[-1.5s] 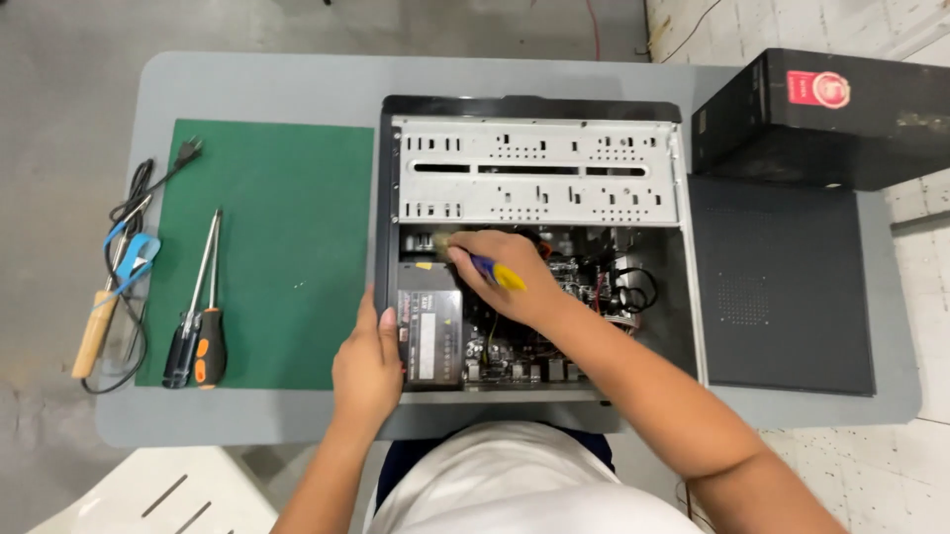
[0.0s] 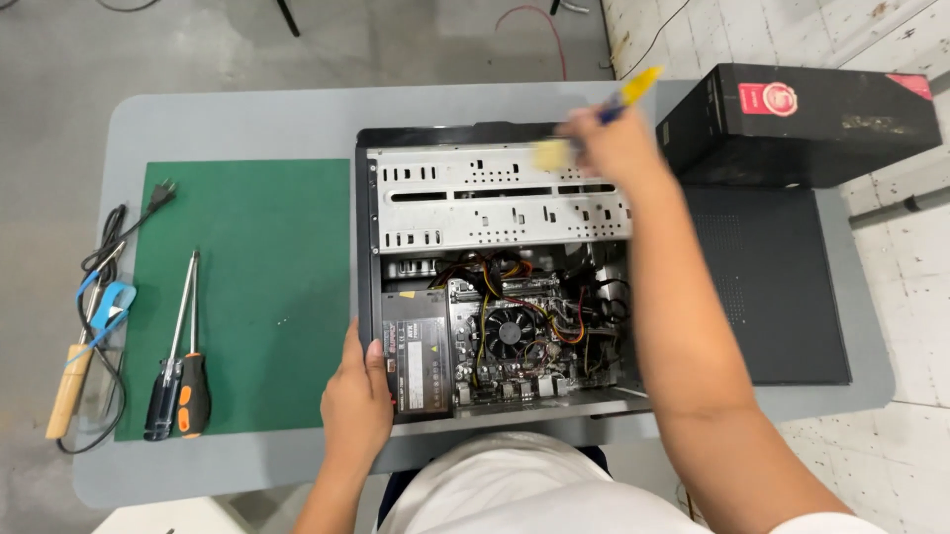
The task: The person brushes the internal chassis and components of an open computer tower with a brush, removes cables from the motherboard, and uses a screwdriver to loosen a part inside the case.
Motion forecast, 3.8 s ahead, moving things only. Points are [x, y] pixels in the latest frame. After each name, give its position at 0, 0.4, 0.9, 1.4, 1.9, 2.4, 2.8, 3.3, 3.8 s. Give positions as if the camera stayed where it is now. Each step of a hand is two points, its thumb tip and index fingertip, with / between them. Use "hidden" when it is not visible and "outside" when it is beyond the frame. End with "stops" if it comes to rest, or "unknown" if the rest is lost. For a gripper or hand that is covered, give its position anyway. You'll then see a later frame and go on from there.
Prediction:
blue and yellow paintbrush: [601, 117] [534, 200] [497, 181] [453, 194] [439, 324] [625, 325] [635, 294] [663, 214] [582, 177]
left hand: [371, 349]/[355, 320] [375, 349]/[356, 322] [372, 344]/[358, 317] [368, 336]/[366, 315] [343, 332]/[365, 308] [359, 339]/[359, 314] stops
right hand: [572, 117]/[558, 132] [538, 218]/[537, 232] [476, 163]/[473, 184] [434, 182]/[420, 201] [406, 329]/[404, 345] [614, 354]/[626, 372] [631, 313]/[649, 317] [632, 205]/[658, 215] [578, 173]/[587, 182]

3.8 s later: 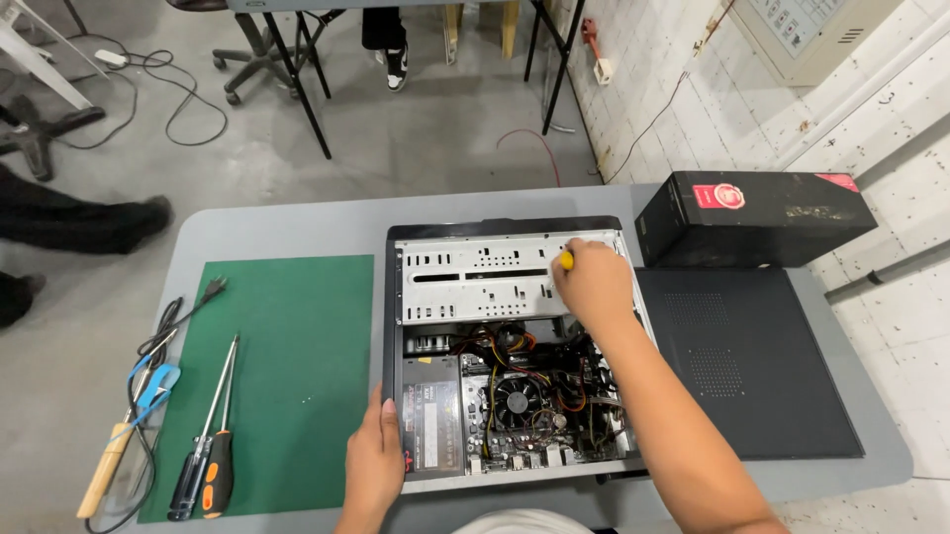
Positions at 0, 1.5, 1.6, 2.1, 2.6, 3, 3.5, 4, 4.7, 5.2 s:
blue and yellow paintbrush: [568, 263] [544, 266] [524, 267] [618, 251] [566, 256] [626, 259] [464, 490] [273, 435] [300, 434] [300, 434]
black-handled screwdriver: [203, 438] [203, 438] [203, 438] [203, 438] [203, 438] [203, 438] [203, 438] [203, 438] [219, 411] [152, 420]
left hand: [385, 406]/[381, 384] [389, 409]/[381, 387] [389, 411]/[383, 389] [387, 408]/[381, 387] [391, 405]/[386, 385] [385, 401]/[383, 383] [457, 464]/[499, 471] [290, 438]/[292, 457] [228, 426]/[198, 438] [182, 448]/[168, 452]
right hand: [564, 259]/[573, 266] [528, 268]/[547, 289] [518, 258]/[509, 270] [605, 238]/[623, 262] [565, 262]/[582, 277] [619, 259]/[625, 254] [464, 518]/[468, 494] [490, 480]/[475, 453] [554, 490]/[540, 482] [555, 501]/[538, 503]

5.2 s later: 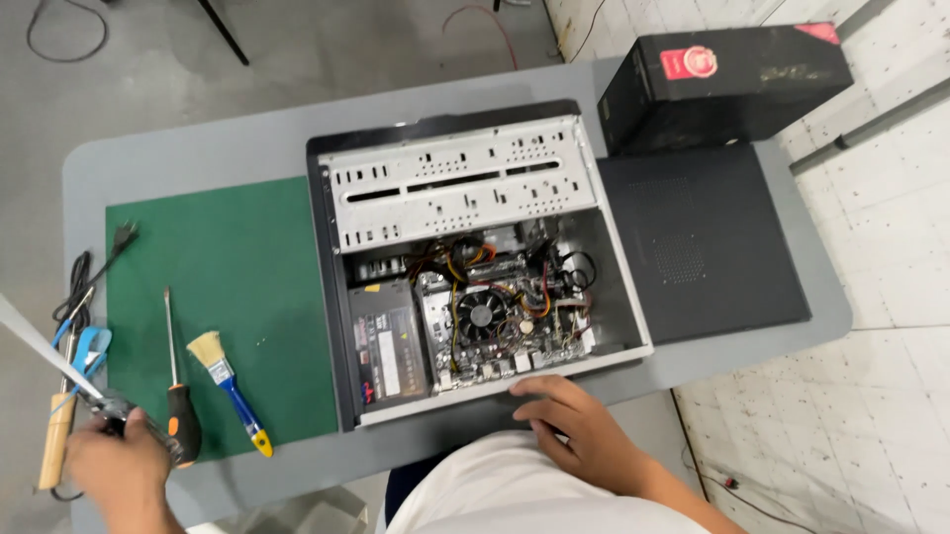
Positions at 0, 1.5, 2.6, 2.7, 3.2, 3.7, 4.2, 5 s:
black-handled screwdriver: [92, 392] [166, 410] stops
bundle of multicolored power cables: [463, 260] [463, 260] [463, 260] [463, 260] [463, 260] [463, 260] [463, 260] [482, 283]
left hand: [139, 412]/[125, 418] [209, 321]/[221, 298] [583, 243]/[566, 240] [582, 241]/[564, 240] [584, 246]/[562, 236] [584, 252]/[559, 245] [462, 327]/[485, 297] [395, 324]/[415, 335]
right hand: [535, 418]/[518, 421] [588, 276]/[587, 265] [577, 293]/[593, 301] [583, 281]/[602, 290] [582, 268]/[591, 276] [574, 286]/[588, 288] [539, 285]/[535, 268] [519, 291]/[504, 283]

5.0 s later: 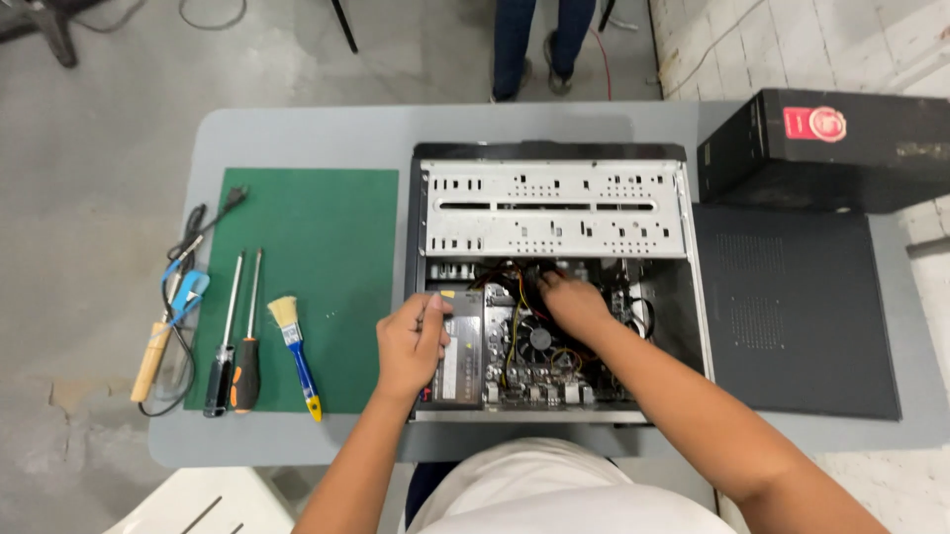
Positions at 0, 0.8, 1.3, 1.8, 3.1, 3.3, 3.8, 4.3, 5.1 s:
bundle of multicolored power cables: [522, 282] [513, 279] [518, 279] [528, 270] [507, 271] [506, 272] [513, 275] [510, 271] [539, 269]
left hand: [436, 300]/[451, 315] [430, 297]/[442, 312] [443, 295]/[452, 310] [452, 287]/[459, 305] stops
right hand: [557, 298]/[544, 287] [540, 289]/[540, 295] [558, 288]/[555, 294] [500, 371]/[503, 374] [502, 371]/[504, 371] [504, 372]/[507, 374] [499, 371]/[506, 373] [530, 358]/[531, 363] [590, 361]/[593, 350]

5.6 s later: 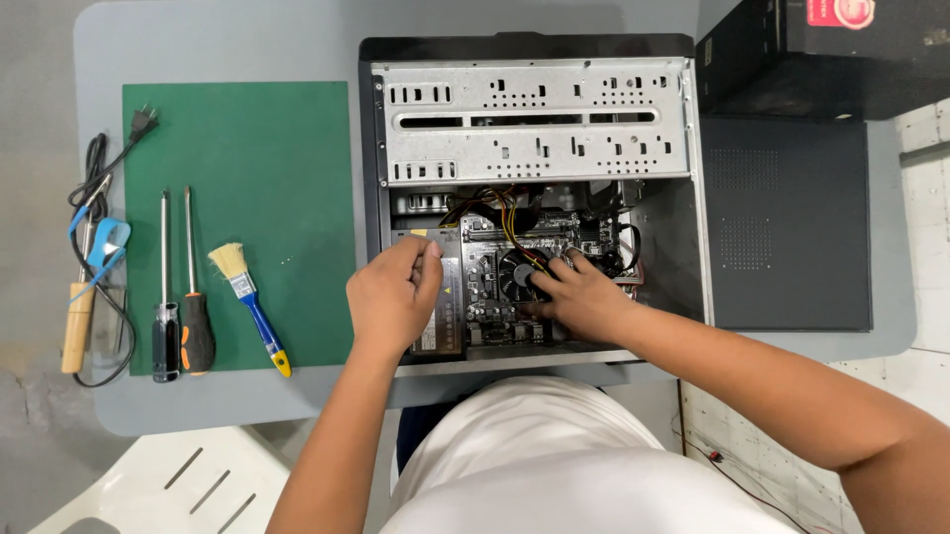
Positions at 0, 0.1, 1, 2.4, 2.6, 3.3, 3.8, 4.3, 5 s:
bundle of multicolored power cables: [512, 230] [508, 229] [492, 234] [560, 218] [558, 214] [560, 198] [547, 205] [543, 207] [538, 197]
left hand: [430, 248]/[436, 259] [431, 249]/[434, 261] [430, 254]/[431, 270] [534, 207]/[531, 203] [543, 190]/[541, 201] [540, 198]/[535, 214] stops
right hand: [558, 326]/[537, 308] [558, 327]/[546, 309] [535, 306]/[530, 295] [612, 281]/[625, 248] [625, 275]/[642, 237] [694, 279]/[676, 270] [646, 302]/[644, 298] [638, 281]/[638, 283] [639, 280]/[644, 284]

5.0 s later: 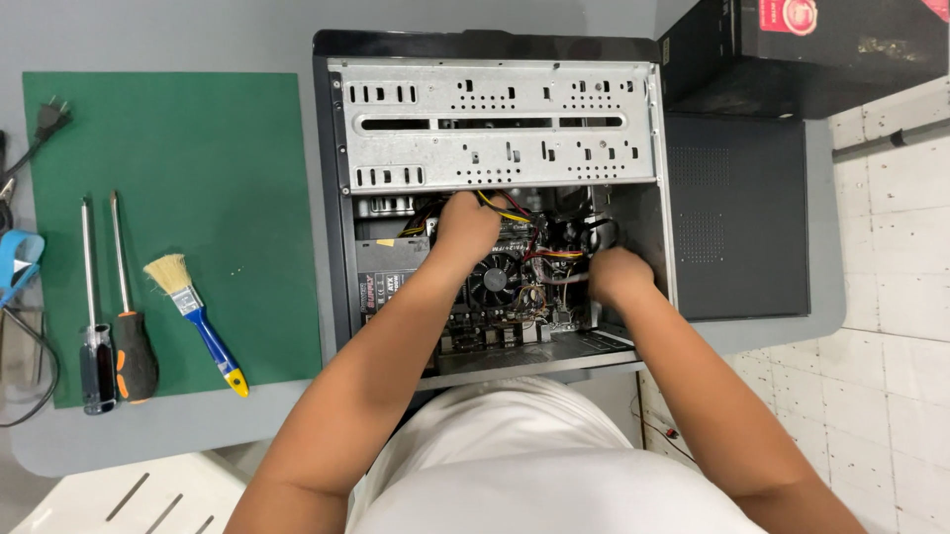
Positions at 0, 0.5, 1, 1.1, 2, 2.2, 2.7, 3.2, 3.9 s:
blue and yellow paintbrush: [199, 323] [199, 323] [199, 323] [199, 323] [199, 323] [199, 323] [199, 323] [199, 323] [173, 288]
bundle of multicolored power cables: [508, 212] [506, 211] [508, 211] [510, 211] [546, 211] [546, 253] [565, 276] [579, 224] [513, 211]
left hand: [500, 206]/[499, 220] [500, 206]/[498, 218] [497, 204]/[496, 210] [501, 211]/[495, 219] [530, 226]/[515, 235] [541, 261]/[509, 267] [568, 307]/[531, 285] [542, 336]/[510, 309] [211, 310]/[192, 306]
right hand: [604, 283]/[608, 286] [598, 262]/[600, 265] [596, 261]/[600, 262] [609, 256]/[611, 256] [627, 288]/[614, 286] [609, 295]/[599, 291] [579, 304]/[568, 299] [719, 206]/[711, 191] [561, 285]/[552, 277]

